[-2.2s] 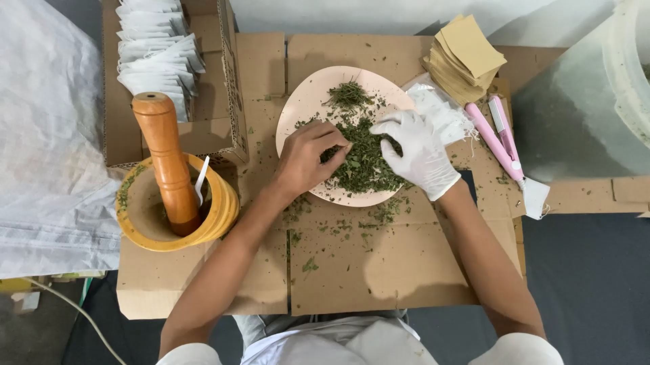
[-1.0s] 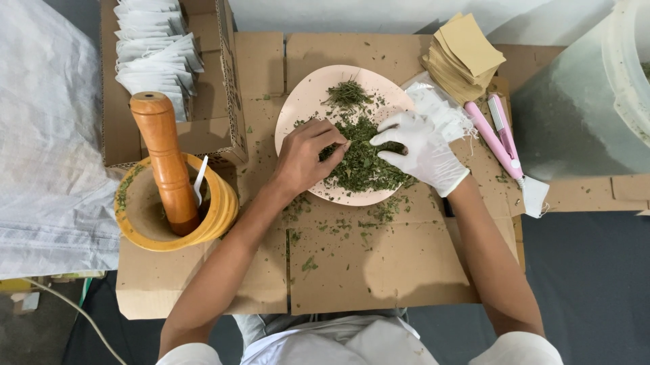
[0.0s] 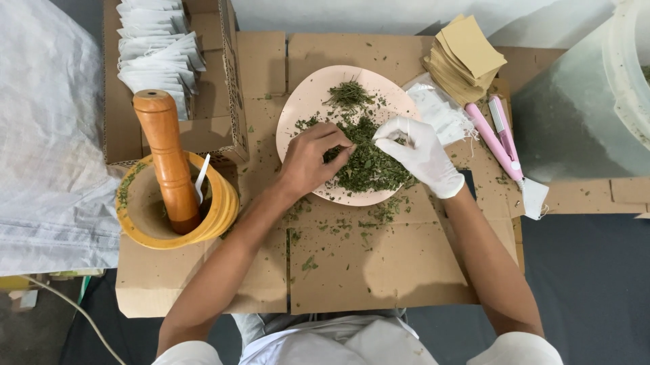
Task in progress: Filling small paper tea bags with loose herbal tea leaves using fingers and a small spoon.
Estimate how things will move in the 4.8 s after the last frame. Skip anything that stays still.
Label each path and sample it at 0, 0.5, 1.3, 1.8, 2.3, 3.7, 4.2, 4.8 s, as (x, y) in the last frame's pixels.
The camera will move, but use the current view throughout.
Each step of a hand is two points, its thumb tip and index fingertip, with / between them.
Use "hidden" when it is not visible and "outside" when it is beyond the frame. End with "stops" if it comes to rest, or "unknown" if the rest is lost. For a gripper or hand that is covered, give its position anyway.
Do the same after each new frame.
small bunch of thin herb stems: (354, 146) (360, 150) (362, 148) (351, 135) (348, 133) (351, 135) (358, 138) (360, 138)
left hand: (347, 149)/(349, 148) (355, 151)/(358, 151) (357, 148)/(360, 147) (346, 137)/(349, 139) (343, 134)/(345, 138) (343, 135)/(346, 140) (350, 140)/(354, 142) (354, 136)/(361, 141)
right hand: (375, 146)/(374, 138) (362, 146)/(361, 143) (363, 139)/(362, 136) (377, 155)/(374, 135) (372, 148)/(368, 132) (372, 139)/(371, 135) (364, 140)/(362, 133) (364, 141)/(363, 137)

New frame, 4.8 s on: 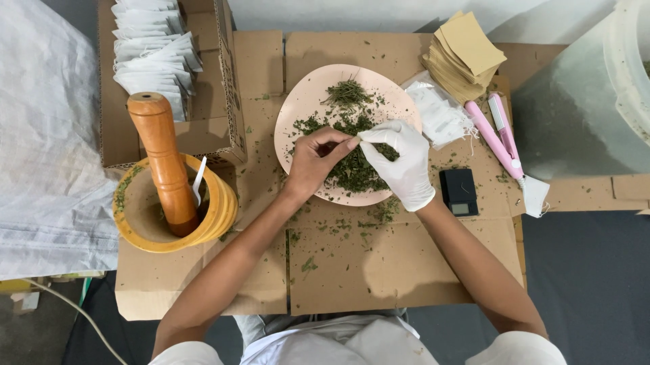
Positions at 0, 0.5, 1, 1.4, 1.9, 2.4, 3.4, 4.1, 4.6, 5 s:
small bunch of thin herb stems: (359, 138) (354, 136) (333, 124) (334, 123) (333, 123) (334, 123) (341, 127) (354, 139) stops
left hand: (352, 136)/(359, 141) (347, 132)/(352, 141) (330, 120)/(333, 133) (330, 121)/(332, 133) (330, 122)/(332, 133) (330, 122)/(333, 133) (337, 127)/(338, 138) (349, 136)/(350, 144) (349, 133)/(353, 142) (346, 135)/(349, 146)
right hand: (363, 141)/(362, 136) (360, 142)/(357, 138) (354, 157)/(356, 142) (363, 150)/(361, 142) (371, 159)/(369, 143) (362, 161)/(364, 153) (373, 144)/(373, 131) (364, 141)/(366, 131) (356, 144)/(360, 139) (350, 146)/(354, 139)

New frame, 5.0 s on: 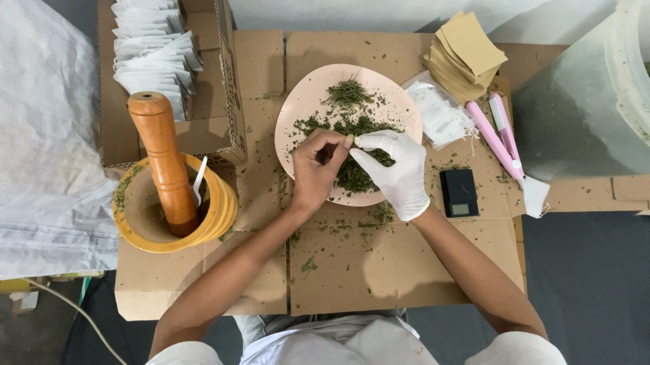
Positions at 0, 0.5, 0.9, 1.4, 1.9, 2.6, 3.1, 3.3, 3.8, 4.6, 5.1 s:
small bunch of thin herb stems: (351, 140) (356, 141) (358, 91) (351, 85) hidden hidden hidden hidden hidden hidden hidden
left hand: (347, 135)/(350, 146) (350, 137)/(355, 141) (322, 125)/(329, 115) (318, 120)/(315, 108) (322, 122)/(322, 110) (344, 159)/(349, 147) (339, 145)/(349, 136) (345, 148)/(347, 145) (342, 145)/(343, 143) (344, 159)/(344, 158) (346, 163)/(347, 159)
right hand: (351, 146)/(355, 139) (358, 142)/(359, 142) (359, 93)/(363, 88) (356, 83)/(351, 87) (358, 160)/(352, 139) (365, 164)/(370, 144) (381, 141)/(364, 128) (368, 151)/(362, 132) (383, 141)/(366, 137) (363, 152)/(357, 138) (362, 149)/(360, 145)

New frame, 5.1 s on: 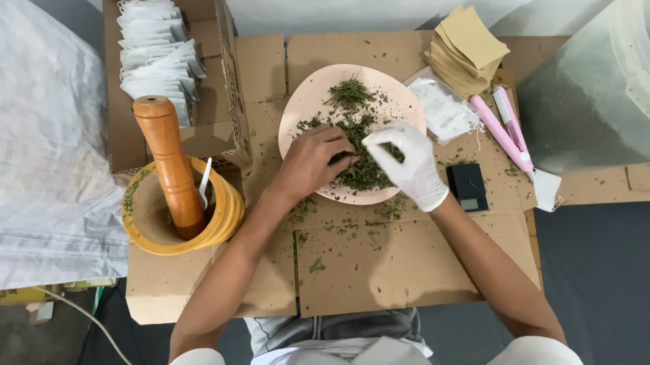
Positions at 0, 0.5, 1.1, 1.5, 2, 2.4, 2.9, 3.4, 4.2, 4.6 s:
thin green herb stem: (362, 141) (351, 84) hidden hidden hidden hidden hidden hidden hidden hidden
thin green herb stem: hidden hidden hidden hidden hidden (361, 155) (364, 153) (361, 148) stops
left hand: (350, 161)/(351, 158) (346, 159)/(348, 148) (345, 148)/(349, 142) (347, 156)/(349, 150) (345, 151)/(348, 146) (345, 141)/(352, 132) (360, 155)/(360, 154) (353, 146)/(355, 150) (350, 140)/(352, 147) (353, 140)/(355, 148)
right hand: (365, 147)/(364, 143) (351, 88)/(352, 77) (352, 165)/(356, 138) (370, 149)/(374, 138) (347, 176)/(356, 154) (361, 155)/(362, 152) (367, 153)/(368, 148) stops

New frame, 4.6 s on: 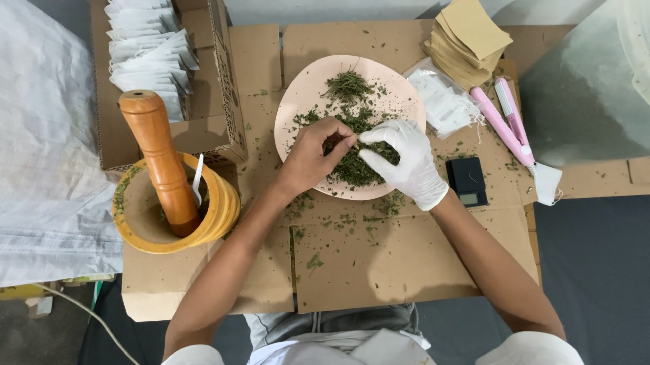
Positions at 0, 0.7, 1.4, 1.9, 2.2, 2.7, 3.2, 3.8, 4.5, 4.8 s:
thin green herb stem: (357, 138) (367, 99) (337, 83) hidden hidden hidden hidden hidden hidden hidden
left hand: (350, 134)/(352, 142) (348, 143)/(345, 145) (350, 145)/(344, 142) (348, 148)/(342, 135) (344, 153)/(350, 136) (340, 140)/(356, 131) (352, 161)/(355, 133) (340, 149)/(352, 138) (351, 158)/(355, 141) (343, 148)/(354, 141)
right hand: (361, 148)/(362, 141) (365, 98)/(368, 99) (341, 87)/(333, 77) (357, 132)/(353, 116) (360, 148)/(356, 134) (378, 138)/(371, 118) (374, 146)/(365, 127) (375, 153)/(373, 139) (371, 145)/(369, 140) (361, 158)/(359, 144)

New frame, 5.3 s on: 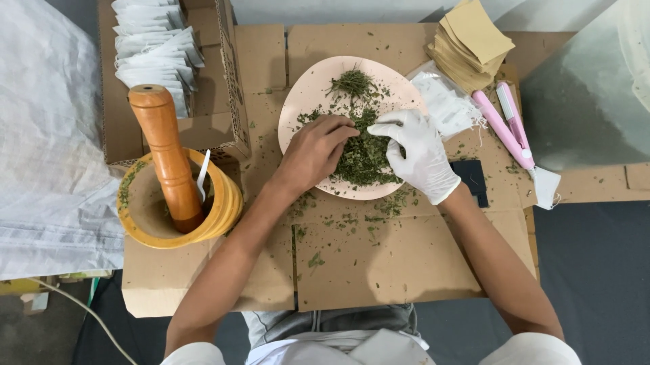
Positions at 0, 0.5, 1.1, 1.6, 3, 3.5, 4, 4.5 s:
left hand: (343, 142)/(358, 134) (336, 137)/(353, 130) (335, 139)/(352, 131) (337, 138)/(354, 130) (346, 144)/(351, 139) (352, 148)/(359, 141) (360, 144)/(361, 143) (347, 131)/(346, 133)
right hand: (389, 139)/(370, 131) (357, 159)/(352, 146) (357, 170)/(348, 158) (366, 148)/(363, 147) (377, 143)/(363, 128) (371, 140)/(369, 139) (373, 142)/(371, 138) (369, 149)/(374, 137)

